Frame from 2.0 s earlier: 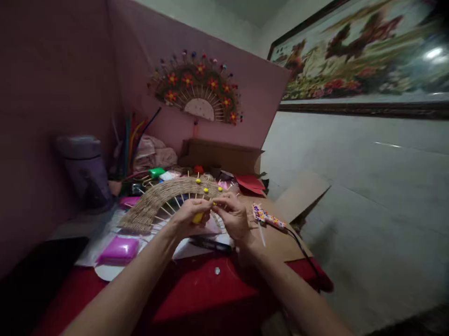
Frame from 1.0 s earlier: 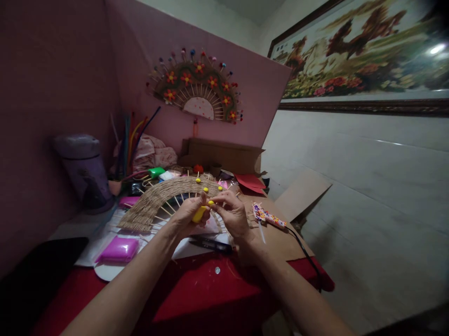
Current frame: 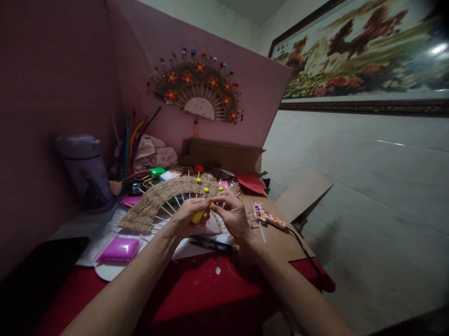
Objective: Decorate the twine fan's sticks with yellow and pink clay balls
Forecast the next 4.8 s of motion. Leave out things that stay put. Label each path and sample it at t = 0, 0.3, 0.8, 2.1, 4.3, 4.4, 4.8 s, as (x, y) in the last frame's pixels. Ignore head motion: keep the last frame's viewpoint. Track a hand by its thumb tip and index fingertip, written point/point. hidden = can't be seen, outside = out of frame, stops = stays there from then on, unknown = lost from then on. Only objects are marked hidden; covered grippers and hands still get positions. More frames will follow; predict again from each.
yellow clay lump: (197, 217) (197, 217) (199, 217) (189, 202) (181, 202) stops
patterned hot glue gun: (265, 216) (265, 216) (265, 216) (262, 213) (218, 189) (215, 189) (203, 189)
left hand: (212, 199)/(209, 209) (212, 199)/(209, 209) (213, 200)/(209, 210) (200, 186)/(196, 196) (189, 183)/(186, 193) (187, 181)/(182, 192) (183, 182)/(179, 192)
right hand: (210, 205)/(209, 202) (211, 204)/(210, 202) (212, 203)/(211, 204) (268, 213)/(265, 204) (216, 203)/(222, 209) unknown

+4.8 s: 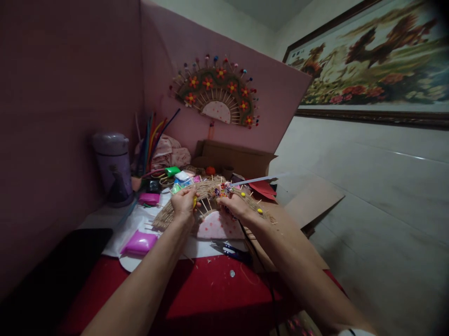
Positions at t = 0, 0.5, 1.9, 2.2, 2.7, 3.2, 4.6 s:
patterned hot glue gun: (224, 190) (238, 183) (222, 190) (223, 190) (225, 189) (227, 187) (284, 218)
right hand: (220, 202)/(225, 210) (231, 193)/(234, 196) (235, 213)/(224, 210) (228, 205)/(223, 209) (222, 196)/(220, 201) (221, 193)/(224, 200) (290, 225)/(282, 215)

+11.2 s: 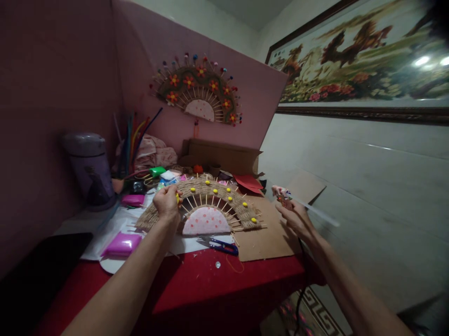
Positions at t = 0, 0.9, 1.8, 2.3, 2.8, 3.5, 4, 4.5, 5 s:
patterned hot glue gun: hidden (196, 186) (191, 184) (191, 184) (190, 184) (194, 179) (193, 177) (254, 184) (263, 208)
left hand: (178, 187)/(177, 188) (162, 184)/(163, 182) (166, 184)/(168, 184) (165, 185)/(167, 183) (166, 185)/(167, 183) (166, 185)/(168, 184) (164, 179)/(167, 182) (168, 181)/(171, 183) (172, 182)/(173, 183)

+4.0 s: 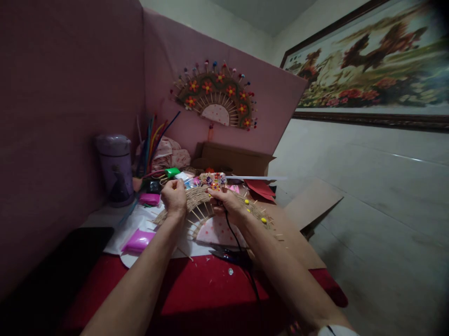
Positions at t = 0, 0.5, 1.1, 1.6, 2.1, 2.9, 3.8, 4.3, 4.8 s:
yellow clay lump: hidden hidden hidden (207, 201) (213, 200) (215, 203) (205, 196) (212, 209) (204, 202)
patterned hot glue gun: (214, 180) (271, 190) (276, 215) stops
left hand: (181, 179)/(183, 183) (184, 182)/(186, 184) (188, 183)/(189, 184) (214, 188)/(216, 187) (218, 184)/(222, 193) (224, 196)/(218, 196) (214, 187)/(212, 190) (228, 197)/(226, 198) (212, 193)/(213, 187)
right hand: (207, 190)/(212, 194) (269, 201)/(270, 201) (286, 224)/(274, 214) (262, 198)/(259, 200) (215, 201)/(211, 199) (225, 199)/(221, 198) (232, 188)/(229, 193) (226, 190)/(227, 192) (231, 187)/(229, 189)

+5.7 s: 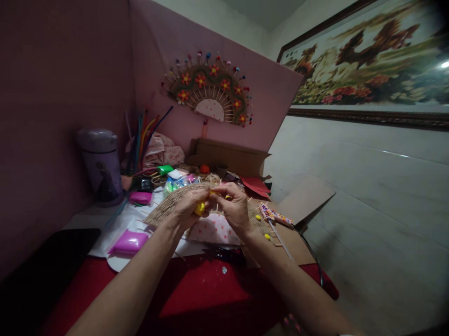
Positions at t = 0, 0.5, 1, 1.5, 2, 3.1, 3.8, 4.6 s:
small yellow clay ball: (211, 192) (212, 191) (213, 193) (213, 194) (214, 193) (213, 192) (212, 192) (193, 186)
left hand: (212, 189)/(211, 195) (212, 187)/(212, 197) (214, 190)/(212, 198) (213, 189)/(214, 198) (214, 190)/(212, 199) (213, 189)/(212, 198) (213, 190)/(211, 196) (171, 182)/(171, 177)
right hand: (212, 193)/(211, 190) (214, 192)/(212, 191) (213, 194)/(211, 191) (214, 195)/(212, 192) (213, 195)/(212, 193) (212, 193)/(211, 192) (212, 192)/(212, 191) (193, 188)/(192, 187)

